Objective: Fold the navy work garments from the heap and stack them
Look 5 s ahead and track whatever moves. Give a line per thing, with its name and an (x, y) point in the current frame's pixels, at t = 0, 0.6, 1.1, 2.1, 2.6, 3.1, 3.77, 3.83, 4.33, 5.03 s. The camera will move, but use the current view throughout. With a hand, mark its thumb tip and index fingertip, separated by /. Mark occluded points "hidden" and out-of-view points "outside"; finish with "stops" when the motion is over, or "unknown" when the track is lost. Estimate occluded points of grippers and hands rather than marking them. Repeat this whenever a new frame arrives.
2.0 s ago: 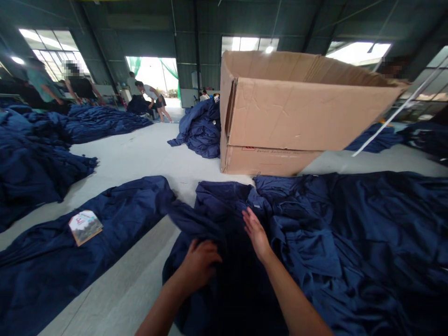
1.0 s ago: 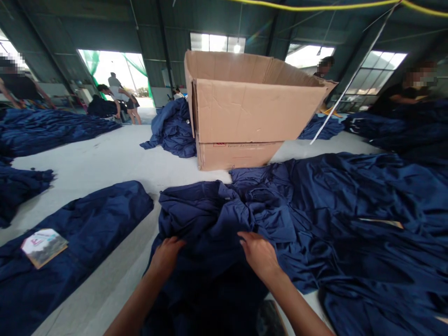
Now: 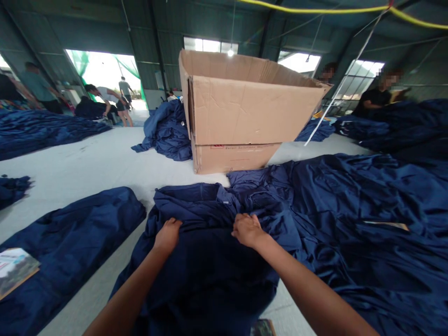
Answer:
navy work garment with hang tag: (203, 261) (202, 244) (206, 241) (198, 241) (194, 250) (204, 273) (204, 294) (204, 295) (210, 325) (198, 303)
left hand: (174, 228)/(182, 225) (161, 214)/(167, 208) (172, 212)/(181, 206) (196, 231)/(197, 217) (204, 274)/(204, 250) (229, 314)/(222, 280) outside/(218, 335) outside outside (196, 335)/(183, 314)
right hand: (234, 233)/(232, 229) (244, 213)/(237, 213) (232, 219)/(232, 216) (223, 220)/(224, 209) (224, 261)/(223, 242) (243, 279)/(236, 259) (245, 332)/(232, 302) (248, 334)/(233, 309) outside (258, 315)/(262, 289)

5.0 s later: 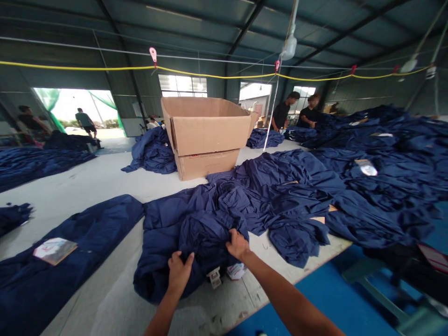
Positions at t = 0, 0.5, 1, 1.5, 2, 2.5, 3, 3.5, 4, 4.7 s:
left hand: (191, 254)/(182, 251) (177, 266)/(178, 250) (177, 263)/(181, 255) (169, 249)/(176, 239) (162, 259)/(171, 249) (201, 264)/(203, 261) (196, 256)/(201, 255) (198, 259)/(203, 259) (198, 267)/(200, 259) (212, 235)/(220, 228)
right hand: (226, 242)/(229, 232) (237, 244)/(233, 229) (233, 239)/(232, 236) (222, 245)/(222, 230) (236, 225)/(228, 215) (213, 254)/(208, 251) (208, 259)/(207, 254) (217, 247)/(213, 247) (224, 249)/(222, 239) (230, 211)/(222, 210)

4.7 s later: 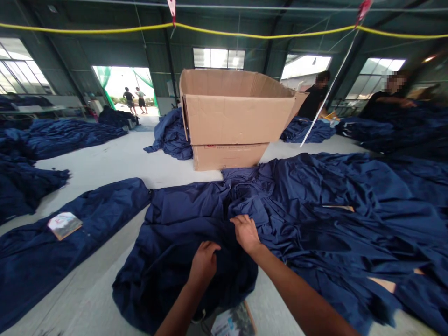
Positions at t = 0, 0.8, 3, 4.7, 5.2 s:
navy work garment with hang tag: (183, 252) (200, 242) (192, 247) (190, 244) (190, 259)
left hand: (209, 255)/(221, 247) (260, 214)/(245, 204) unknown
right hand: (239, 227)/(230, 221) (257, 203)/(248, 199) (255, 247)/(246, 250) (236, 251)/(220, 249) (255, 238)/(242, 244)

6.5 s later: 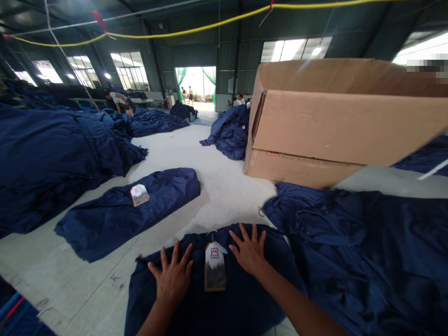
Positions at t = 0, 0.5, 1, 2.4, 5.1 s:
navy work garment with hang tag: (214, 285) (209, 295) (197, 290) (123, 199) (235, 179)
left hand: (188, 263)/(190, 246) (165, 272)/(171, 249) (156, 270)/(161, 265) (125, 209)/(126, 199) (219, 226)/(216, 233)
right hand: (231, 246)/(231, 232) (245, 248)/(232, 228) unknown

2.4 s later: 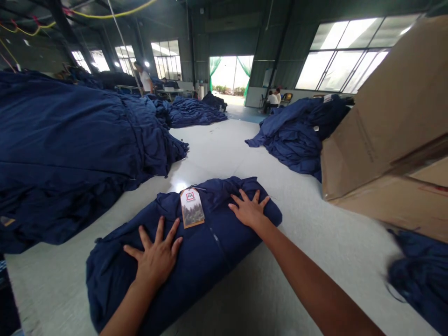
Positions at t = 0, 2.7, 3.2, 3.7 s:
left hand: (178, 239)/(178, 221) (360, 334)/outside unknown
right hand: (228, 205)/(231, 196) outside outside outside

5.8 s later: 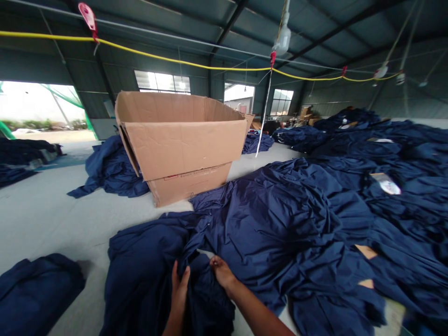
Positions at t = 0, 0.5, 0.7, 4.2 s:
navy work garment: (165, 275) (189, 288) (195, 287) (164, 302)
left hand: (186, 265)/(178, 260) (190, 280)/(194, 261) (165, 297)/(165, 280) (247, 273)/(233, 241)

